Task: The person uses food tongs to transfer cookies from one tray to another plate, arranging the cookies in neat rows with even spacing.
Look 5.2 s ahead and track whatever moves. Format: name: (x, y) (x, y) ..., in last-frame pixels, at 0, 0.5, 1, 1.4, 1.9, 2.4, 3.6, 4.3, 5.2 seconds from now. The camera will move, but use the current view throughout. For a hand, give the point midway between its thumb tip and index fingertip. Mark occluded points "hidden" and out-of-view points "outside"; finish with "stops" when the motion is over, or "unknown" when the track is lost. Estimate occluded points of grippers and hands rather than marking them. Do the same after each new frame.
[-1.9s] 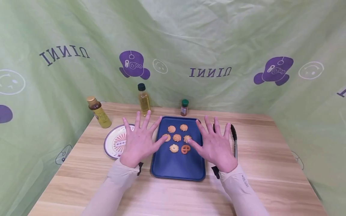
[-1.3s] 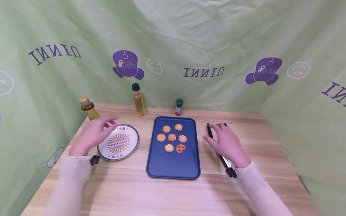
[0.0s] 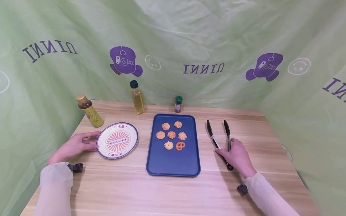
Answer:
black-tipped metal tongs: (222, 144) (222, 143) (224, 137) (222, 132) (208, 130) (196, 133) (180, 131) (178, 129) (177, 131)
right hand: (225, 146) (225, 149) (230, 145) (230, 141) (220, 138) (209, 137) (193, 135) (189, 134) (188, 135)

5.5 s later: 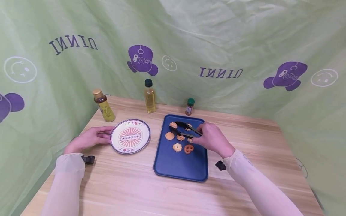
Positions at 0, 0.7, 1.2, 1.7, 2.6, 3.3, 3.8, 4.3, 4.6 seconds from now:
black-tipped metal tongs: (190, 132) (164, 128) (144, 132) (142, 133) (143, 133) (170, 132) (184, 134) (197, 136) (201, 136)
swirled butter cookie: (173, 125) (149, 122) (130, 126) (128, 127) stops
right hand: (195, 138) (170, 135) (151, 139) (148, 141) (150, 141) (176, 139) (192, 141) (206, 144) (211, 145)

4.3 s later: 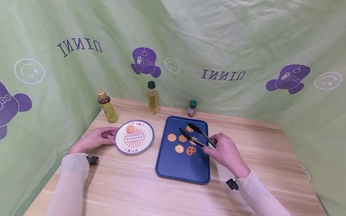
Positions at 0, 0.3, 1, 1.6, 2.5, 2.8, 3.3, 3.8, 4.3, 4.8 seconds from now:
black-tipped metal tongs: (199, 137) (204, 138) (204, 139) (204, 139) (200, 136) (191, 135) (168, 134) (155, 136) stops
swirled butter cookie: (190, 128) (190, 128) (190, 128) (190, 128) (186, 125) (176, 124) (153, 124) (141, 129) stops
right hand: (209, 145) (213, 146) (212, 147) (212, 147) (209, 144) (199, 142) (176, 141) (163, 144) stops

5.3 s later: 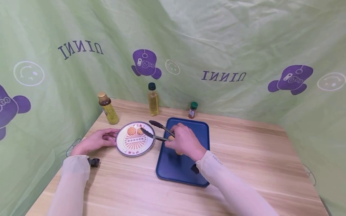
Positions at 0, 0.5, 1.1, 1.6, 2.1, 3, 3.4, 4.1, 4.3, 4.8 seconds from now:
black-tipped metal tongs: (159, 133) (169, 140) (185, 145) (186, 146) (186, 145) (185, 144) (179, 139) (149, 140) (142, 141) (138, 142)
flat round cookie: (171, 139) (171, 139) (171, 139) (171, 139) (172, 139) (172, 138) (166, 132) (136, 134) (130, 135) (125, 136)
right hand: (169, 139) (179, 146) (194, 152) (196, 151) (195, 152) (194, 151) (189, 146) (158, 147) (151, 147) (146, 149)

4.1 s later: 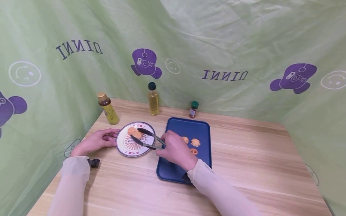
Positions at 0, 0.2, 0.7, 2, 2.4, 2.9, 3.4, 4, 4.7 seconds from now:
black-tipped metal tongs: (150, 140) (142, 141) (138, 142) (140, 146) (153, 152) (179, 153) (193, 152) (198, 153) (198, 153)
flat round cookie: (137, 134) (130, 135) (126, 137) stops
right hand: (159, 147) (152, 148) (146, 149) (151, 154) (163, 159) (188, 162) (203, 161) (207, 162) (207, 162)

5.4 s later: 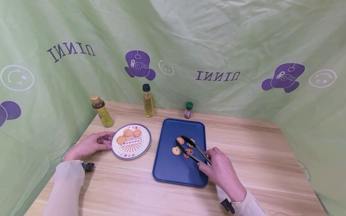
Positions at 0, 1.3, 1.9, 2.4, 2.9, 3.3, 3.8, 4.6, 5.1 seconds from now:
black-tipped metal tongs: (194, 152) (190, 150) (189, 149) (181, 149) (158, 149) (141, 150) (141, 150) (146, 149) (160, 147)
ridged swirl cookie: (180, 140) (177, 139) (176, 139) (168, 138) (144, 140) (130, 141) stops
right hand: (203, 160) (200, 158) (199, 157) (189, 157) (166, 157) (151, 158) (150, 159) (155, 157) (169, 156)

